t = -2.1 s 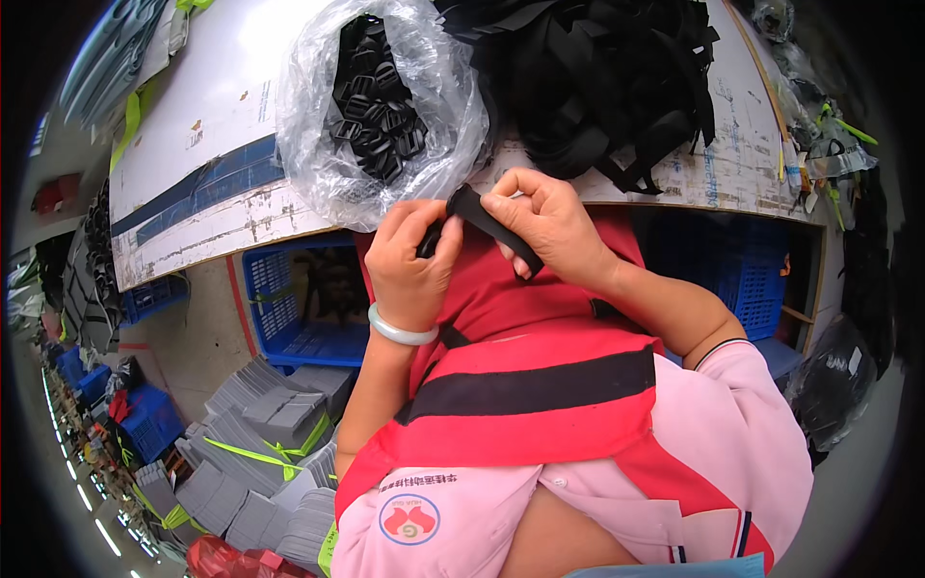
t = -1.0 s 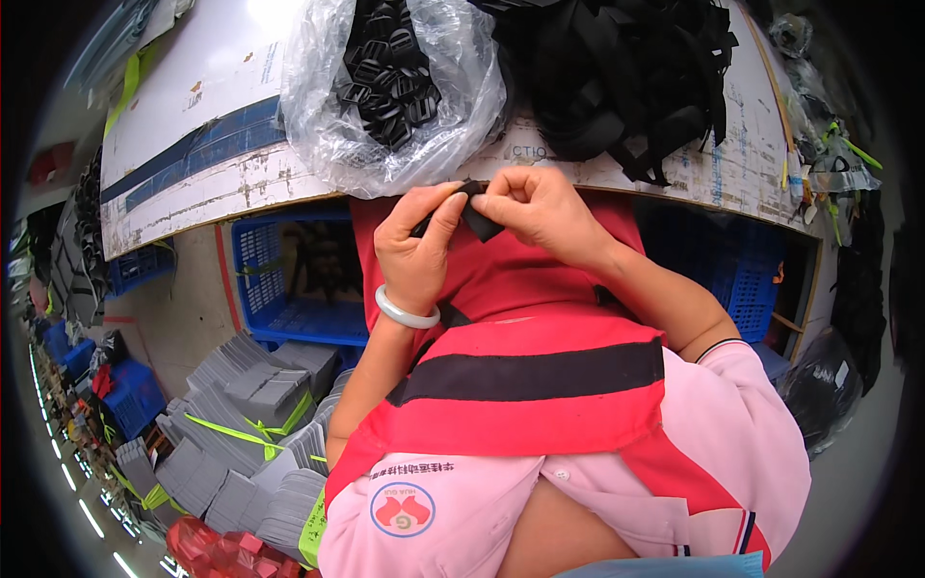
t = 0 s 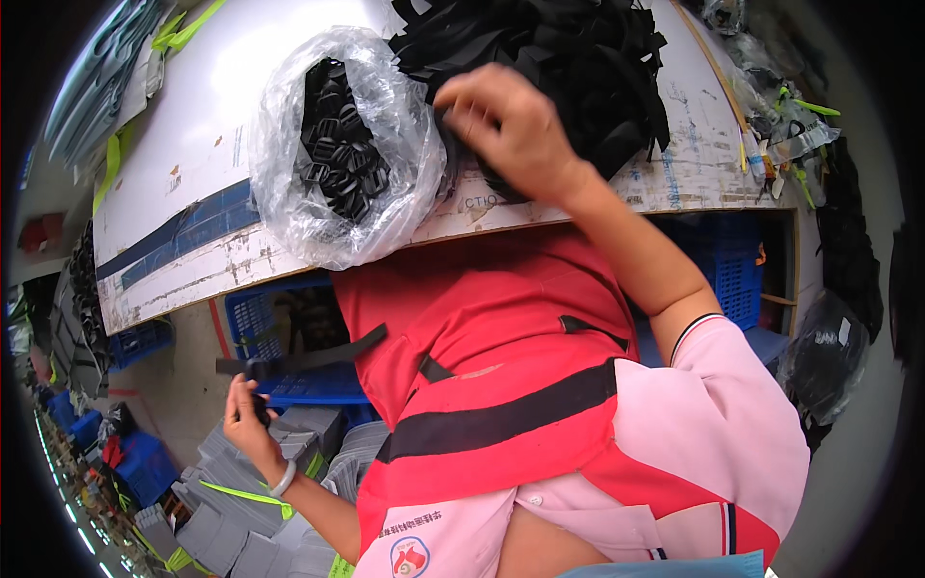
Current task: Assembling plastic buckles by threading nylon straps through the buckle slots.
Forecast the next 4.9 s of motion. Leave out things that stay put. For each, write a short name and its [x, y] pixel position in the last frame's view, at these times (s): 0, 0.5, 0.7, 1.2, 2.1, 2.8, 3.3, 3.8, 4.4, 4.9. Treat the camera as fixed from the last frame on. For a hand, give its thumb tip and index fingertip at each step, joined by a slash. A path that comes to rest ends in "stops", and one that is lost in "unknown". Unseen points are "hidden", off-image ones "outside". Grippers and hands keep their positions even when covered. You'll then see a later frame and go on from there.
handful of black plastic buckles: [260, 409] [350, 331] [376, 312] [388, 293] [373, 294] [380, 292] [377, 302] [376, 301] [376, 323] [379, 331]
black nylon strap: hidden [404, 199] [451, 188] [437, 240] [441, 240] [454, 277] [454, 316] [431, 287] [423, 323] hidden
black plastic buckle: hidden hidden hidden [400, 253] [402, 253] [405, 250] [410, 258] [405, 261] [418, 299] hidden
left hand: [241, 386]/[243, 375] [334, 299]/[339, 273] [369, 276]/[379, 254] [385, 253]/[390, 229] [401, 271]/[399, 258] [408, 269]/[401, 260] [404, 275]/[401, 259] [398, 272]/[399, 260] [408, 306]/[410, 293] [308, 351]/[308, 337]
right hand: [452, 118]/[451, 101] [430, 196]/[417, 189] [423, 198]/[418, 187] [420, 258]/[417, 245] [434, 224]/[420, 220] [431, 252]/[428, 266] [424, 247]/[413, 252] [432, 276]/[433, 263] [420, 285]/[423, 295] [396, 341]/[394, 335]

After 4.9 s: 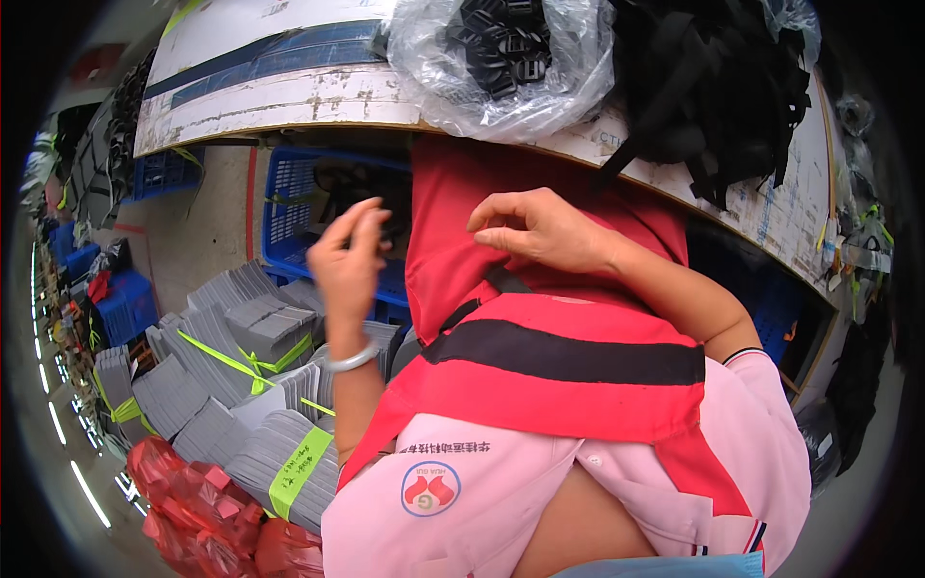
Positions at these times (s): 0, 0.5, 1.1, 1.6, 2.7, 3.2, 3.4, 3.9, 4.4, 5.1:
handful of black plastic buckles: [466, 220] [459, 229] [475, 217] [479, 205] hidden [498, 207] [502, 207] [489, 210] hidden hidden
black plastic buckle: hidden [509, 183] [504, 195] [513, 179] [532, 182] [532, 180] [538, 183] [536, 205] hidden hidden
black nylon strap: [617, 162] [617, 162] [627, 167] [637, 173] [562, 216] [576, 162] [553, 208] [560, 170] hidden hidden
left hand: [371, 215]/[376, 200] [466, 179]/[481, 176] [501, 198]/[506, 198] [512, 191]/[513, 187] [519, 193]/[522, 176] [524, 182]/[531, 181] [528, 183]/[532, 180] [523, 200]/[530, 192] [342, 215]/[355, 190] [536, 205]/[538, 199]
right hand: [483, 237]/[478, 231] [520, 178]/[517, 190] [620, 178]/[601, 163] [544, 196]/[533, 195] [547, 178]/[527, 166] [561, 198]/[551, 185] [551, 199]/[548, 177] [546, 197]/[544, 214] [500, 215]/[492, 212] [544, 204]/[547, 189]

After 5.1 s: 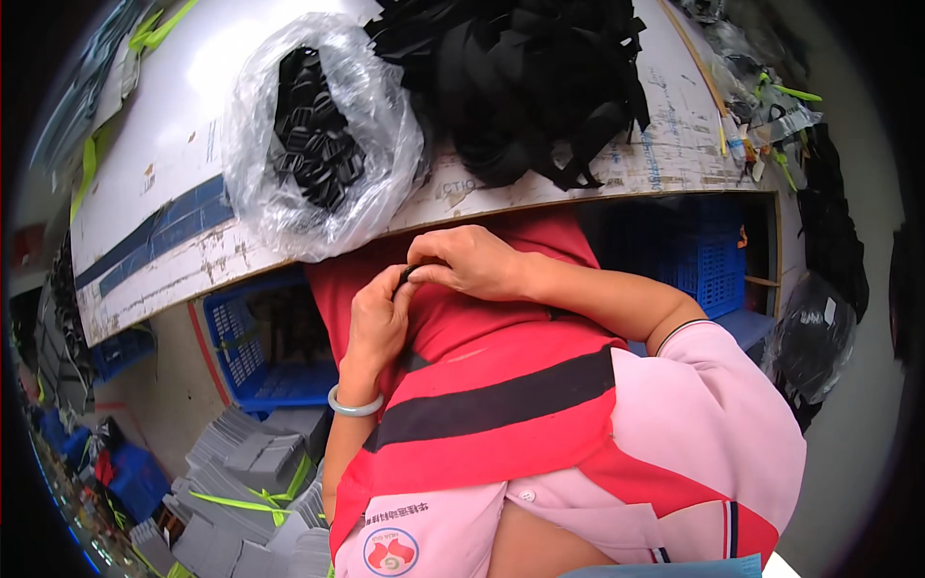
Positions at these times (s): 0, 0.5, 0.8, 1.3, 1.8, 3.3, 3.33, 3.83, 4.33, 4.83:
handful of black plastic buckles: hidden hidden hidden hidden hidden [291, 350] [301, 343] [366, 302] [368, 314] [377, 318]
black plastic buckle: [406, 273] [385, 250] [385, 247] [405, 251] [406, 253] hidden hidden hidden hidden hidden
black nylon strap: hidden [530, 128] [452, 317] [458, 318] [421, 277] hidden hidden hidden hidden hidden
black nylon strap: hidden hidden hidden hidden hidden [428, 54] [434, 53] [405, 288] [417, 266] [418, 284]
black plastic buckle: hidden hidden hidden hidden hidden hidden hidden [356, 267] [367, 267] [380, 272]
left hand: [416, 279]/[416, 272] [392, 254]/[403, 248] [387, 262]/[399, 263] [404, 267]/[401, 246] [391, 269]/[393, 246] [275, 337]/[270, 317] [285, 329]/[280, 309] [347, 267]/[372, 257] [351, 266]/[363, 266] [361, 270]/[377, 265]
right hand: [418, 278]/[416, 262] [559, 158]/[571, 154] [447, 293]/[441, 294] [420, 244]/[424, 267] [421, 256]/[415, 255] [426, 62]/[417, 40] [425, 55]/[418, 38] [398, 279]/[384, 266] [407, 255]/[409, 252] [397, 273]/[393, 272]

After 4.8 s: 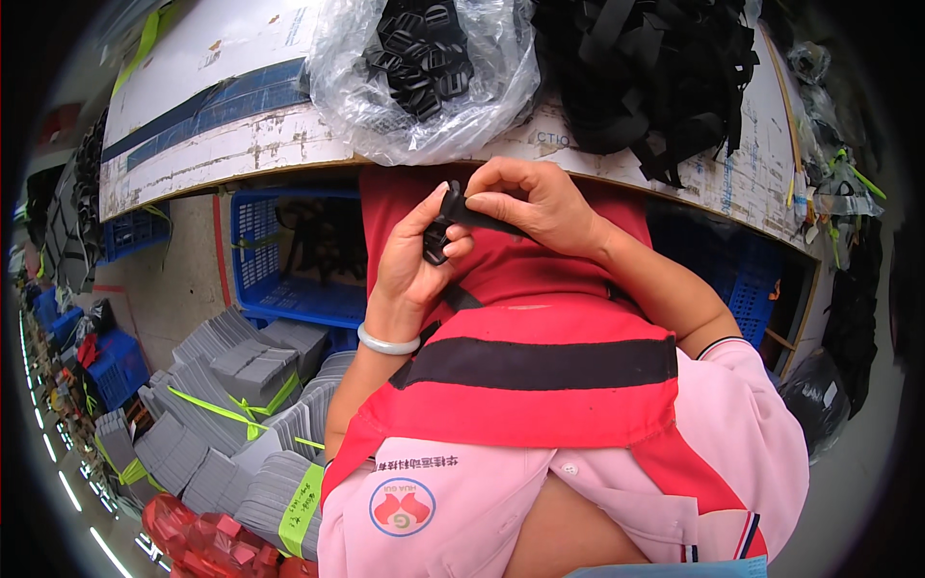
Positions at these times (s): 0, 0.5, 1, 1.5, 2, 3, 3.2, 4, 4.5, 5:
handful of black plastic buckles: [435, 244] [439, 248] [425, 223] [411, 263] [284, 302] hidden hidden hidden hidden hidden
black nylon strap: [491, 221] [489, 215] [478, 217] [470, 233] [364, 272] hidden hidden hidden hidden hidden
black plastic buckle: [452, 198] [451, 198] [459, 190] [433, 226] [279, 275] hidden hidden hidden hidden hidden
black nylon strap: hidden hidden hidden hidden hidden [513, 192] [517, 253] [487, 249] [472, 224] [470, 218]
black plastic buckle: hidden hidden hidden hidden hidden [414, 184] [426, 183] [442, 182] [448, 187] [457, 191]
left hand: [432, 191]/[452, 190] [439, 198]/[456, 194] [455, 198]/[457, 187] [415, 224]/[430, 218] [267, 276]/[274, 275] [422, 187]/[422, 190] [438, 197]/[439, 184] [438, 206]/[437, 180] [434, 194]/[442, 182] [437, 206]/[443, 192]
right hand: [476, 202]/[470, 200] [470, 198]/[463, 187] [474, 194]/[477, 188] [474, 166]/[468, 169] [475, 250]/[480, 239] [522, 210]/[508, 189] [476, 214]/[474, 211] [462, 181]/[454, 181] [474, 208]/[472, 200] [471, 189]/[468, 189]

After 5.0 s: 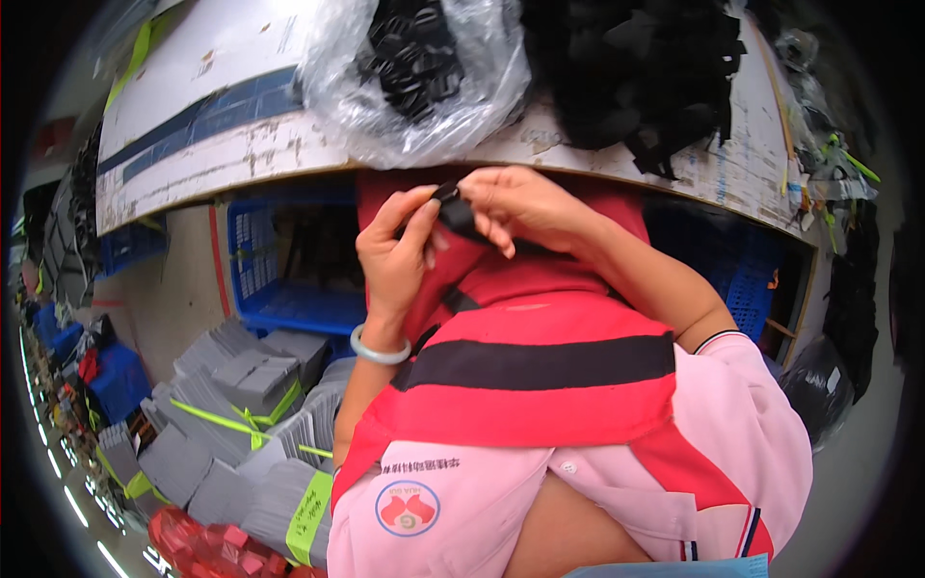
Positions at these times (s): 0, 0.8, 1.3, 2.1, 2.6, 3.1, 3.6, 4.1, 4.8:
black nylon strap: [462, 221] [439, 263] hidden hidden hidden hidden hidden hidden hidden
black plastic buckle: [448, 195] [368, 289] hidden hidden hidden hidden hidden hidden hidden
black nylon strap: hidden hidden hidden [503, 154] [508, 242] [517, 246] [511, 251] [488, 215] [398, 234]
black plastic buckle: hidden hidden [324, 259] [450, 201] [455, 189] [471, 190] [463, 204] [461, 183] [372, 279]
left hand: [430, 211]/[435, 197] [349, 289]/[357, 282] [323, 258]/[317, 236] [449, 208]/[457, 207] [458, 210]/[467, 197] [468, 208]/[469, 186] [462, 212]/[467, 190] [458, 197]/[462, 183] [360, 285]/[361, 269]
right hand: [462, 192]/[459, 192] [478, 177]/[483, 183] [683, 153]/[685, 146] [580, 253]/[579, 237] [486, 203]/[478, 210] [495, 175]/[484, 171] [482, 197]/[470, 201] [488, 198]/[481, 186] [491, 157]/[489, 172]

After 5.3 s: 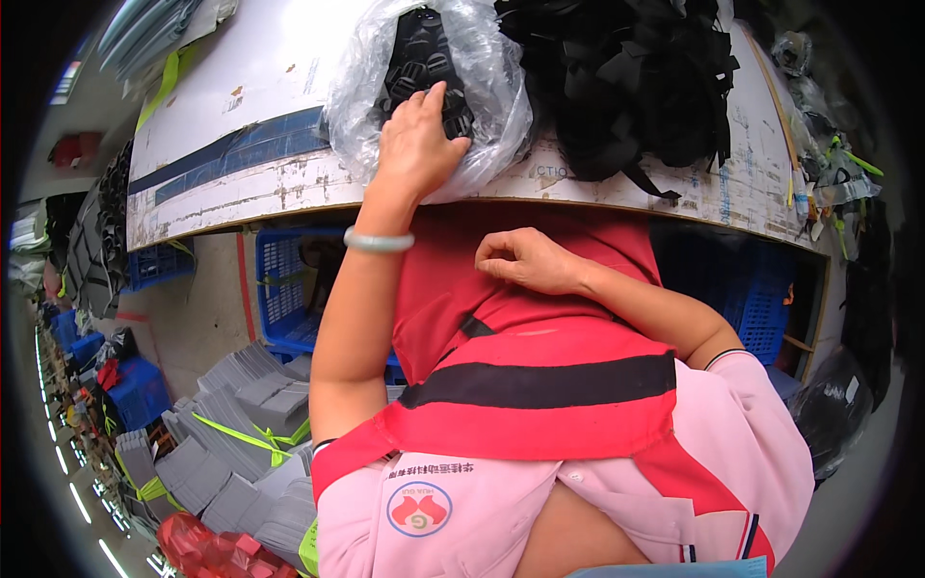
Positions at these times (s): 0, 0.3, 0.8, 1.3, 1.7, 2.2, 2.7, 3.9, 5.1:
handful of black plastic buckles: hidden [444, 97] [414, 84] [468, 209] [491, 264] [480, 272] [494, 256] [489, 256] [471, 241]
black plastic buckle: hidden hidden hidden hidden [498, 231] [511, 218] [500, 215] [513, 221] [503, 210]
black nylon strap: hidden hidden hidden hidden hidden hidden hidden [473, 260] [507, 319]
left hand: [462, 135]/[439, 86] [466, 112]/[449, 89] [394, 47]/[424, 59] [443, 156]/[484, 168] [474, 208]/[514, 229] [487, 236]/[500, 228] [499, 222]/[505, 219] [520, 232]/[517, 229] [493, 224]/[490, 212]
right hand: [486, 267]/[482, 266] [496, 258]/[492, 258] [495, 259]/[492, 261] [510, 218]/[498, 203] [510, 242]/[504, 226] [524, 204]/[518, 216] [537, 229]/[535, 228] [549, 355]/[529, 350] [521, 200]/[511, 209]

